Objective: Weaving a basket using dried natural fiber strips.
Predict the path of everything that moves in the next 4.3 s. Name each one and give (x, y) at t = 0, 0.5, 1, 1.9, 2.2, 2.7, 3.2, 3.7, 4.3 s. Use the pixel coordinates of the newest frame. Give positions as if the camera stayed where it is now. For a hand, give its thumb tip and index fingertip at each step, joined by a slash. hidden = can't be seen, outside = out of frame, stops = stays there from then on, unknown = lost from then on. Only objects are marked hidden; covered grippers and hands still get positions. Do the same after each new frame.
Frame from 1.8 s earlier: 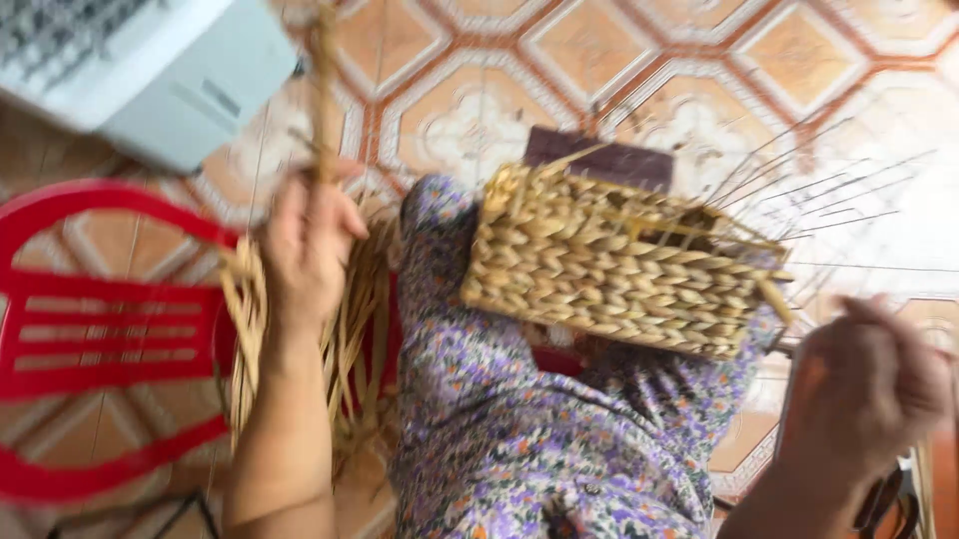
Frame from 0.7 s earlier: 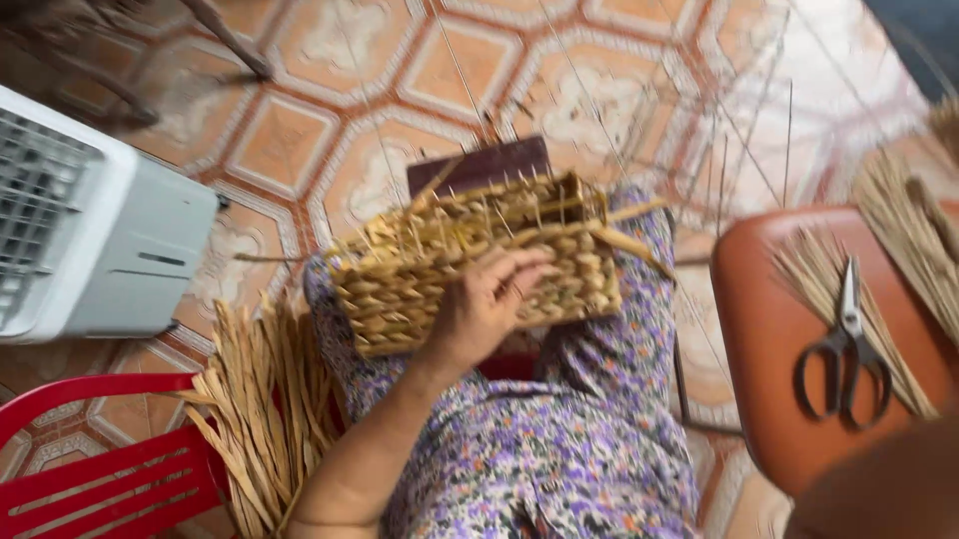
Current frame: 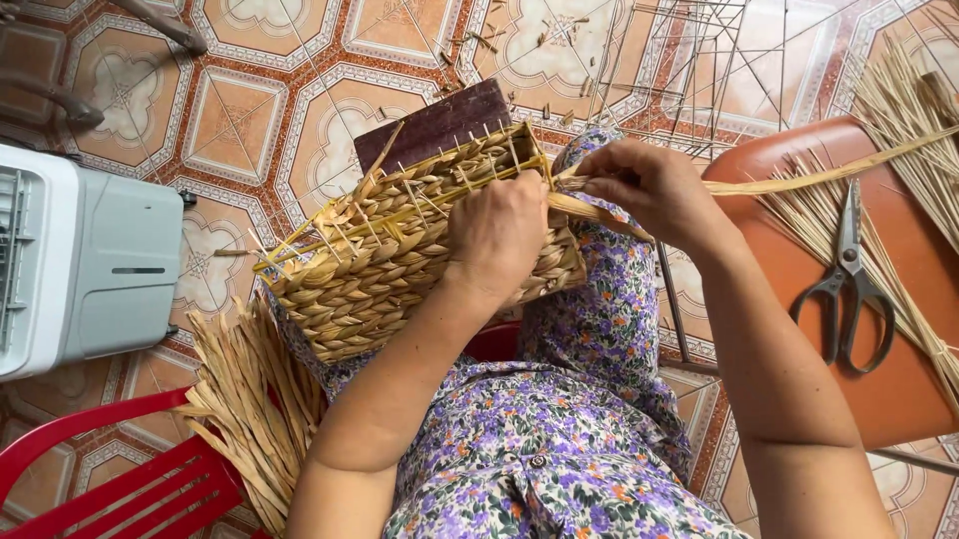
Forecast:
woven rectangular basket: (424, 247) (419, 246) (421, 248) (427, 244) (424, 231) (507, 228) (516, 216) (491, 227) (478, 231)
long pale dried fiber strip: (779, 184) (769, 167) (759, 156) (751, 156) (638, 123) (584, 257) (561, 270) (483, 314) (391, 321)
left hand: (541, 183)/(531, 204) (525, 180)/(518, 202) (527, 177)/(533, 214) (569, 168)/(552, 197) (452, 146)/(456, 179) (370, 253)/(379, 276) (391, 276)/(372, 252) (388, 277)/(378, 263) (357, 277)/(345, 269)
right hand: (589, 185)/(585, 171) (559, 183)/(553, 175) (554, 188)/(545, 178) (573, 147)/(572, 123) (606, 206)/(606, 169) (604, 256)/(588, 233) (624, 247)/(617, 230) (617, 446)/(551, 407) (390, 306)/(387, 302)

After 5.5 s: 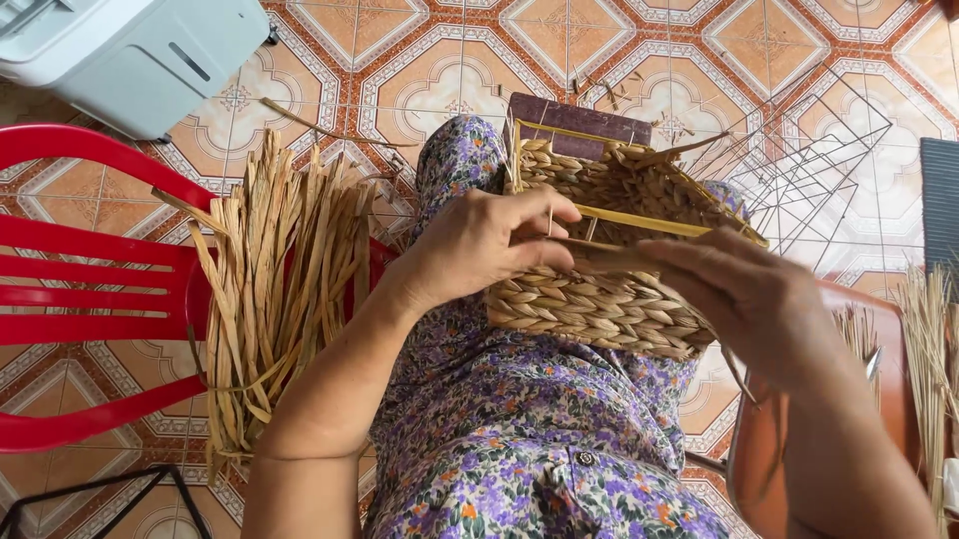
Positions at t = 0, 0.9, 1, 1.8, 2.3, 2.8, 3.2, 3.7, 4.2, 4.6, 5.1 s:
woven rectangular basket: (617, 247) (633, 242) (634, 242) (639, 241) (636, 239) (648, 238) (639, 240) (633, 238) (630, 237) (633, 235) (624, 233)
long pale dried fiber strip: (629, 258) (549, 166) (554, 165) (496, 251) (496, 231) (646, 213) (629, 213) (621, 243) (601, 237) (636, 245) (609, 226)
left hand: (568, 257)/(569, 219) (558, 272)/(568, 258) (553, 274)/(561, 258) (569, 287)/(568, 265) (562, 261)/(558, 239) (561, 258)/(558, 241) (566, 241)/(557, 232) (612, 271)/(617, 247) (571, 238)/(558, 236) (617, 277)/(621, 238) (566, 221)/(562, 217)
right hand: (668, 287)/(652, 249) (595, 251)/(581, 225) (598, 246)/(575, 219) (579, 225)/(555, 233) (629, 194)/(632, 187) (697, 163)/(730, 142) (600, 236)/(574, 217) (649, 251)/(630, 259) (616, 242)/(618, 238) (654, 234)/(628, 233) (676, 229)/(665, 179)

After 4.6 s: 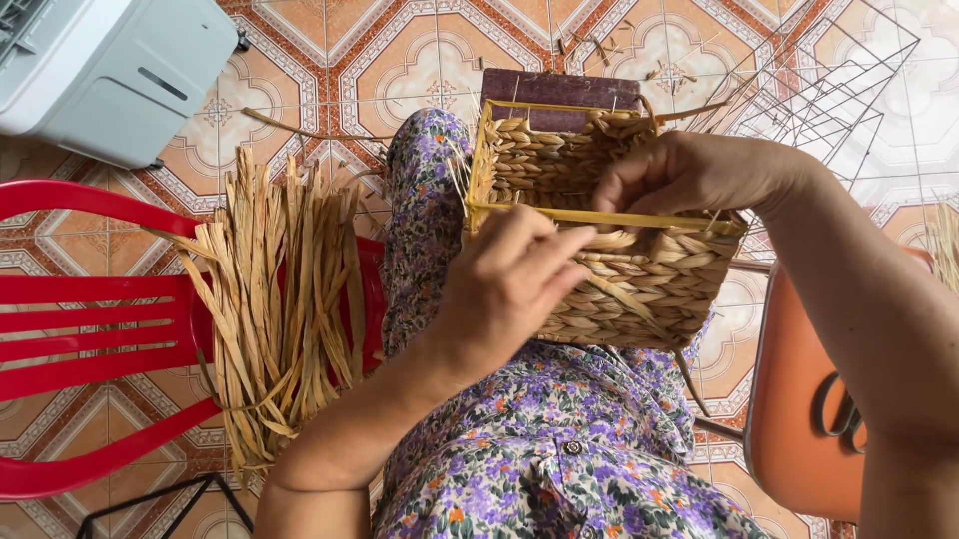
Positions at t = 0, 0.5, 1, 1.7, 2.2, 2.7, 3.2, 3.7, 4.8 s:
long pale dried fiber strip: (607, 238) (570, 229) (571, 230) (431, 227) (301, 240) (392, 405) (415, 385) (419, 389) (388, 439)
left hand: (588, 275)/(585, 236) (529, 223)/(523, 220) (473, 203)/(486, 202) (324, 201)/(332, 145) (123, 343)/(23, 242) (549, 261)/(551, 247) (532, 252)/(530, 216) (518, 231)/(509, 212) (499, 232)/(498, 219)
right hand: (627, 223)/(601, 225) (637, 224)/(621, 172) (686, 231)/(636, 178) (573, 249)/(591, 246) (593, 248)/(608, 226) (569, 217)/(583, 196) (551, 194)/(538, 176) (562, 225)/(514, 192) (517, 170)/(515, 159)

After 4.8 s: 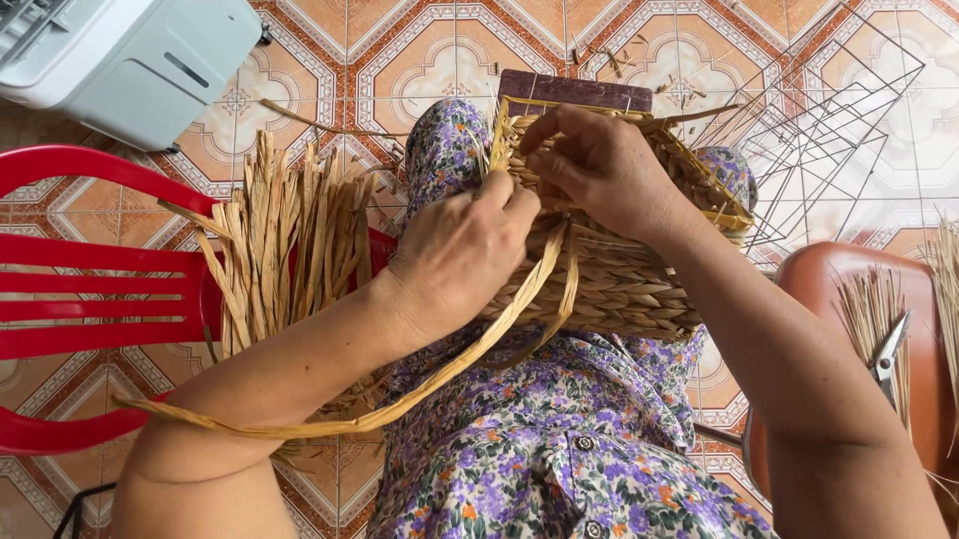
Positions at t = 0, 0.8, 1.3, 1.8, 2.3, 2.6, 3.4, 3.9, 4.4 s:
woven rectangular basket: (614, 225) (615, 223) (611, 219) (603, 219) (609, 216) (604, 218) (607, 212) (604, 208) (596, 213)
long pale dried fiber strip: (420, 392) (420, 392) (354, 404) (389, 396) (406, 441) (360, 400) (435, 295) (439, 216) (460, 205)
left hand: (512, 220)/(513, 206) (458, 259)/(443, 264) (538, 291)/(535, 254) (497, 225)/(502, 215) (545, 289)/(526, 293) (510, 245)/(501, 245) (536, 228)/(537, 213) (466, 220)/(457, 210) (512, 266)/(463, 229)
right hand: (533, 160)/(531, 150) (572, 164)/(566, 151) (576, 257)/(565, 228) (537, 227)/(538, 209) (537, 222)/(546, 207) (595, 195)/(574, 184) (557, 206)/(564, 192) (534, 227)/(530, 211) (612, 196)/(604, 195)

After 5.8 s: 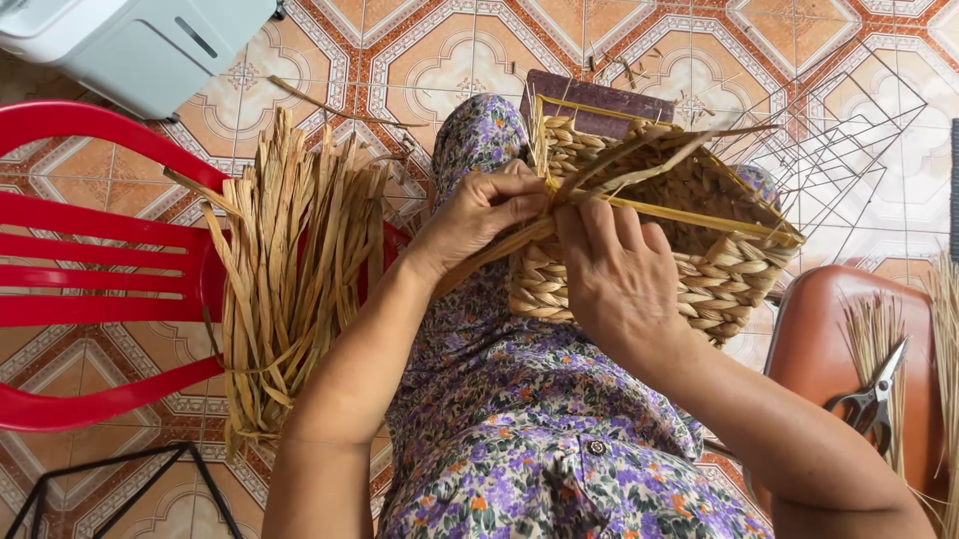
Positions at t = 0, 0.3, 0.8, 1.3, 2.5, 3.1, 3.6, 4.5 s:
woven rectangular basket: (652, 225) (650, 231) (648, 224) (651, 225) (633, 214) (620, 208) (630, 215) (630, 217)
long pale dried fiber strip: (494, 250) (496, 251) (513, 253) (506, 265) (513, 210) (511, 212) (505, 216) (529, 200)
left hand: (547, 202)/(565, 190) (545, 207)/(551, 205) (519, 220)/(515, 199) (531, 210)/(516, 180) (496, 212)/(494, 211) (492, 217)/(492, 214) (499, 233)/(494, 220) (526, 209)/(523, 192)
right hand: (579, 249)/(567, 197) (567, 250)/(558, 204) (758, 251)/(747, 250) (746, 249)/(729, 255) (545, 239)/(536, 157) (538, 232)/(520, 160) (579, 213)/(567, 129) (554, 247)/(540, 165)

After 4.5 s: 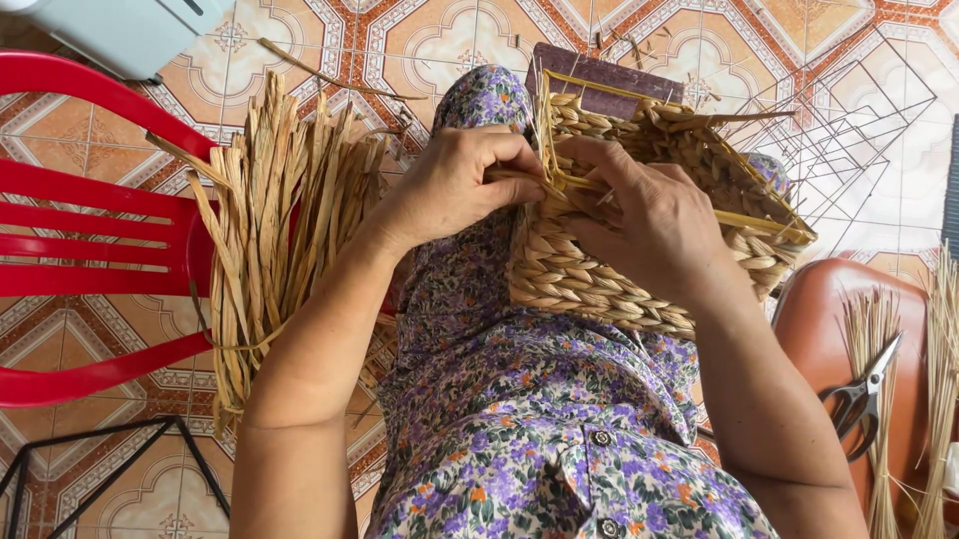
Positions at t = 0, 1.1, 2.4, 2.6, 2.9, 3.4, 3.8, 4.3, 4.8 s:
woven rectangular basket: (655, 210) (667, 206) (586, 206) (593, 200) (581, 202) (572, 205) (582, 205) stops
long pale dried fiber strip: (547, 187) (581, 170) (701, 202) (680, 184) (659, 183) (715, 99) (625, 169) (582, 217) (553, 199)
left hand: (541, 196)/(539, 177) (603, 196)/(571, 177) (634, 226)/(626, 159) (623, 204)/(633, 179) (661, 174)/(665, 201) (728, 189)/(732, 175) (695, 212)/(707, 182) (543, 220)/(519, 212) (666, 244)/(664, 230)
right hand: (569, 239)/(561, 149) (616, 192)/(638, 150) (757, 204)/(749, 196) (757, 196)/(760, 170) (728, 198)/(740, 174) (732, 202)/(745, 197) (721, 211)/(721, 201) (728, 200)/(736, 201) (767, 217)/(765, 191)

